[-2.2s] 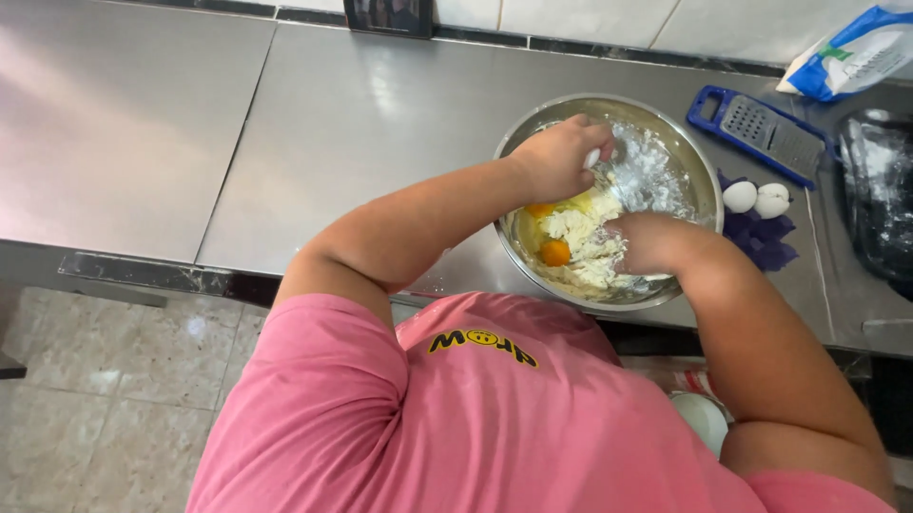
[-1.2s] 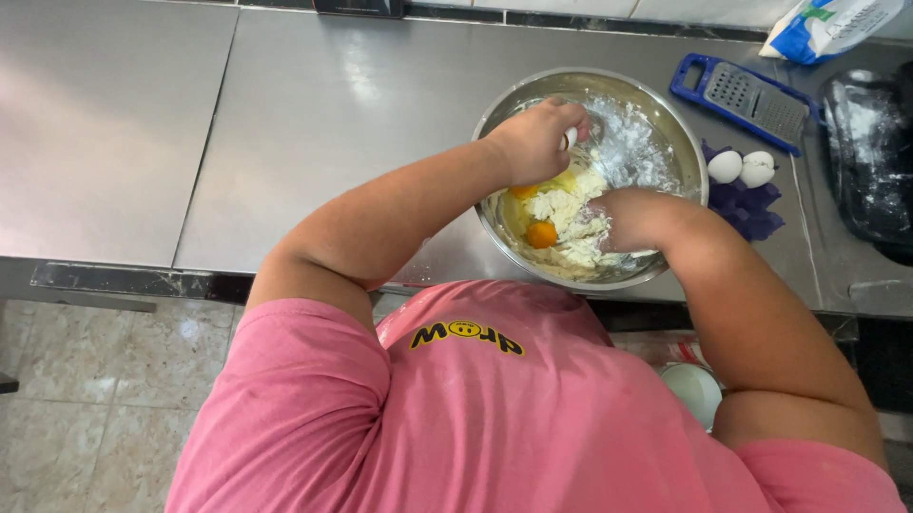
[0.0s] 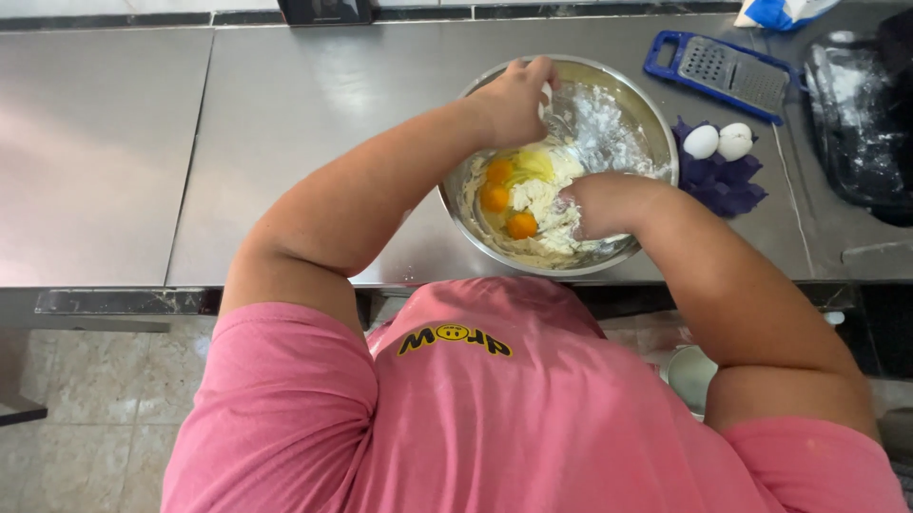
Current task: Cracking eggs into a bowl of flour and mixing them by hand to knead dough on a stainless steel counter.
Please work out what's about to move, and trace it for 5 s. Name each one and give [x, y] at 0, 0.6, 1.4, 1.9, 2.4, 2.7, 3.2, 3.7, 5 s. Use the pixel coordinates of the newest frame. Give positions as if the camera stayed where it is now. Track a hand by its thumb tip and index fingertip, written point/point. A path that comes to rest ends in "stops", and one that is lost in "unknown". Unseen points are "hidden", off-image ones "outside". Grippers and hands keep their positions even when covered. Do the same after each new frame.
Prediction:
white eggshell: [546, 97] [690, 86] [722, 174] [739, 170] stops
stainless steel mixing bowl: [558, 165] [558, 165] [558, 165] [558, 165] [558, 165] [558, 165] [558, 165] [545, 180] [543, 180]
left hand: [539, 134]/[556, 94] [693, 113]/[694, 82] [738, 181]/[744, 148] unknown
right hand: [577, 238]/[561, 197] [572, 235]/[562, 215] [585, 229]/[581, 214] [585, 222]/[575, 209] [578, 232]/[571, 215] [583, 237]/[565, 207] [582, 240]/[560, 202] [588, 253]/[565, 235] [579, 248]/[557, 229]

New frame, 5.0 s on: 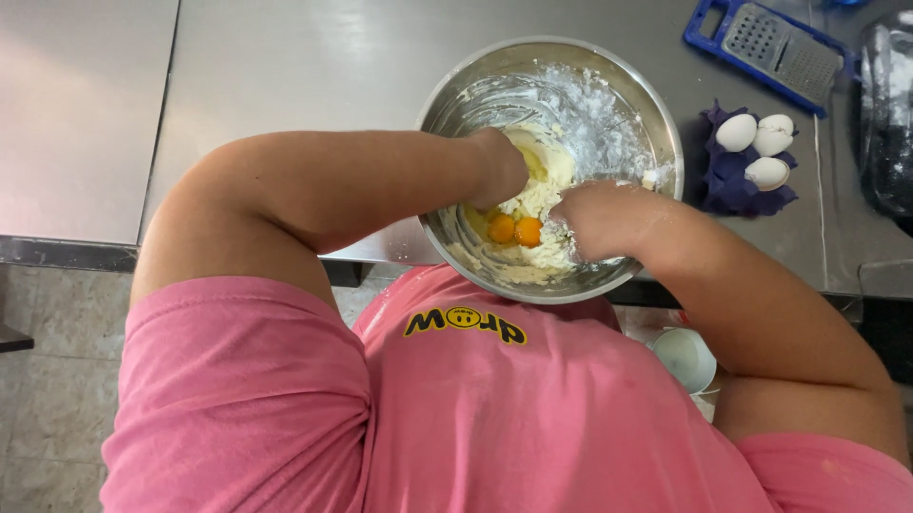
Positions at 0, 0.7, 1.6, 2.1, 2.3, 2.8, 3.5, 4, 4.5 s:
left hand: [486, 195]/[494, 183] [501, 185]/[490, 176] [486, 186]/[487, 160] [454, 200]/[450, 185] [450, 195]/[448, 176] [457, 200]/[463, 194] [470, 186]/[473, 173] [459, 194]/[462, 191] [456, 199]/[462, 189]

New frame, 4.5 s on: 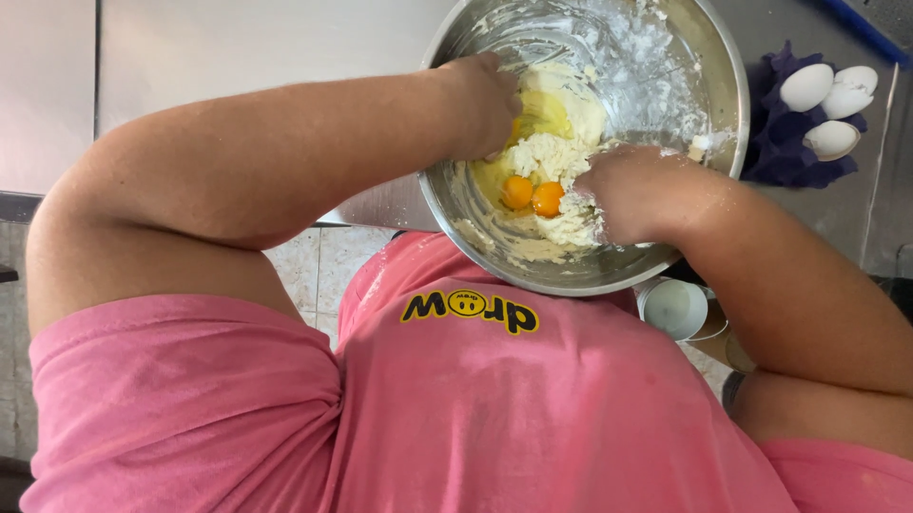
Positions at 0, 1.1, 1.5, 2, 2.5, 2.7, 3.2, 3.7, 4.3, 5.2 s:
left hand: [469, 164]/[476, 149] [448, 149]/[481, 119] [441, 149]/[441, 119] [407, 166]/[425, 191] [436, 185]/[476, 158] [445, 172]/[476, 145] [473, 128]/[464, 131] [440, 122]/[414, 48] [438, 117]/[455, 86] [460, 80]/[451, 15]
right hand: [611, 229]/[596, 207] [614, 228]/[596, 205] [616, 224]/[599, 203] [616, 222]/[603, 204] [614, 222]/[594, 197] [616, 219]/[591, 194] [613, 223]/[594, 191] [620, 220]/[592, 209] [617, 210]/[602, 219] [607, 248]/[593, 241]

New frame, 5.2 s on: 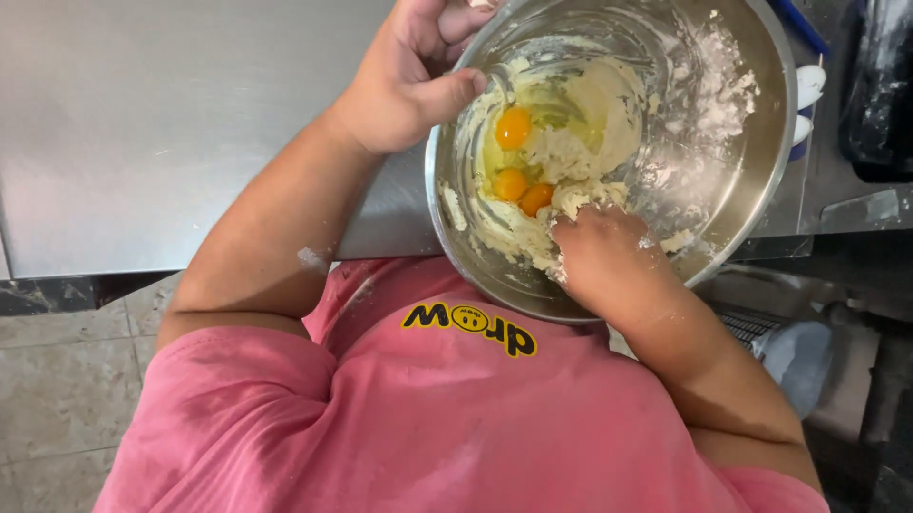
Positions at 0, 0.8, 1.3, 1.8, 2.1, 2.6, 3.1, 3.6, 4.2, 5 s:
stainless steel mixing bowl: [611, 143] [608, 167] [608, 161] [604, 163] [599, 165] [612, 160] [613, 169] [613, 169] [610, 168] [618, 173]
pale dough and egg mixture: [559, 160] [555, 188] [555, 182] [554, 179] [552, 175] [544, 176] [559, 186] [558, 183] [549, 184] [564, 185]
left hand: [491, 79]/outside [514, 76]/[520, 25] [504, 86]/[528, 33] [507, 75]/[570, 43] [505, 76]/[565, 53] [509, 66]/[545, 61] [513, 75]/[486, 69] [513, 78]/[487, 71] [509, 81]/[485, 69] [515, 82]/[502, 67]
right hand: [591, 259]/[578, 249] [556, 289]/[547, 279] [567, 283]/[556, 274] [579, 297]/[589, 265] [609, 232]/[590, 210] [580, 244]/[561, 239] [630, 275]/[607, 272] [625, 258]/[600, 256] [591, 266]/[574, 262] [640, 285]/[616, 284]

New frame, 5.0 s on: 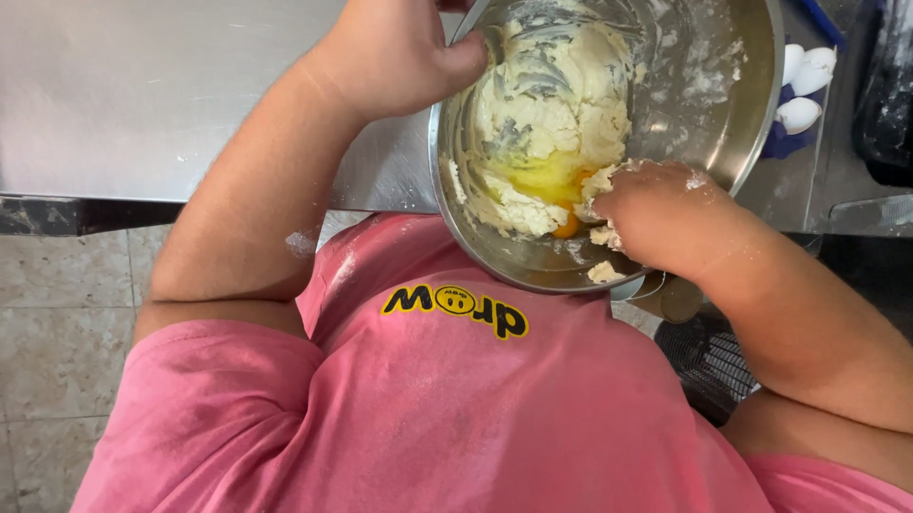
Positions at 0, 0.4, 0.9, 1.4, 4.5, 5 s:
stainless steel mixing bowl: [606, 114] [602, 112] [602, 112] [604, 117] [637, 59] [637, 59]
pale dough and egg mixture: [549, 137] [546, 138] [544, 138] [545, 143] [577, 91] [573, 73]
left hand: [473, 40]/[456, 25] [470, 41]/[456, 29] [475, 48]/[418, 54] [472, 53]/[406, 59] [675, 0]/outside [415, 38]/[388, 20]
right hand: [644, 226]/[620, 227] [653, 195]/[626, 194] [535, 224]/[534, 193] [617, 225]/[593, 225] [604, 167]/[579, 162] [617, 170]/[586, 156]

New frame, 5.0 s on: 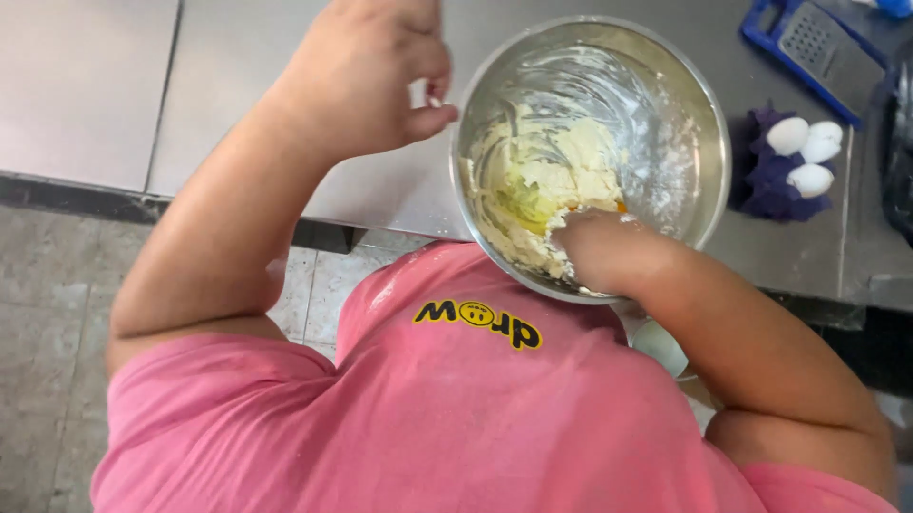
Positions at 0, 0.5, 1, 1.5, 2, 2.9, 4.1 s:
stainless steel mixing bowl: [591, 160] [591, 160] [591, 160] [591, 160] [568, 160] [545, 160] [544, 164]
pale dough and egg mixture: [555, 188] [568, 186] [561, 192] [556, 183] [553, 180] [508, 156] [538, 168]
left hand: [445, 115]/[431, 99] [208, 313]/[215, 313] [226, 318]/[156, 294] [437, 158]/[398, 96] [454, 128]/[449, 61] [457, 57]/[470, 4] [458, 56]/[476, 22]
right hand: [591, 260]/[568, 253] [587, 262]/[570, 244] [594, 273]/[587, 252] [594, 248]/[558, 189] [536, 198]/[535, 155] [469, 236]/[463, 183] [516, 256]/[503, 195]

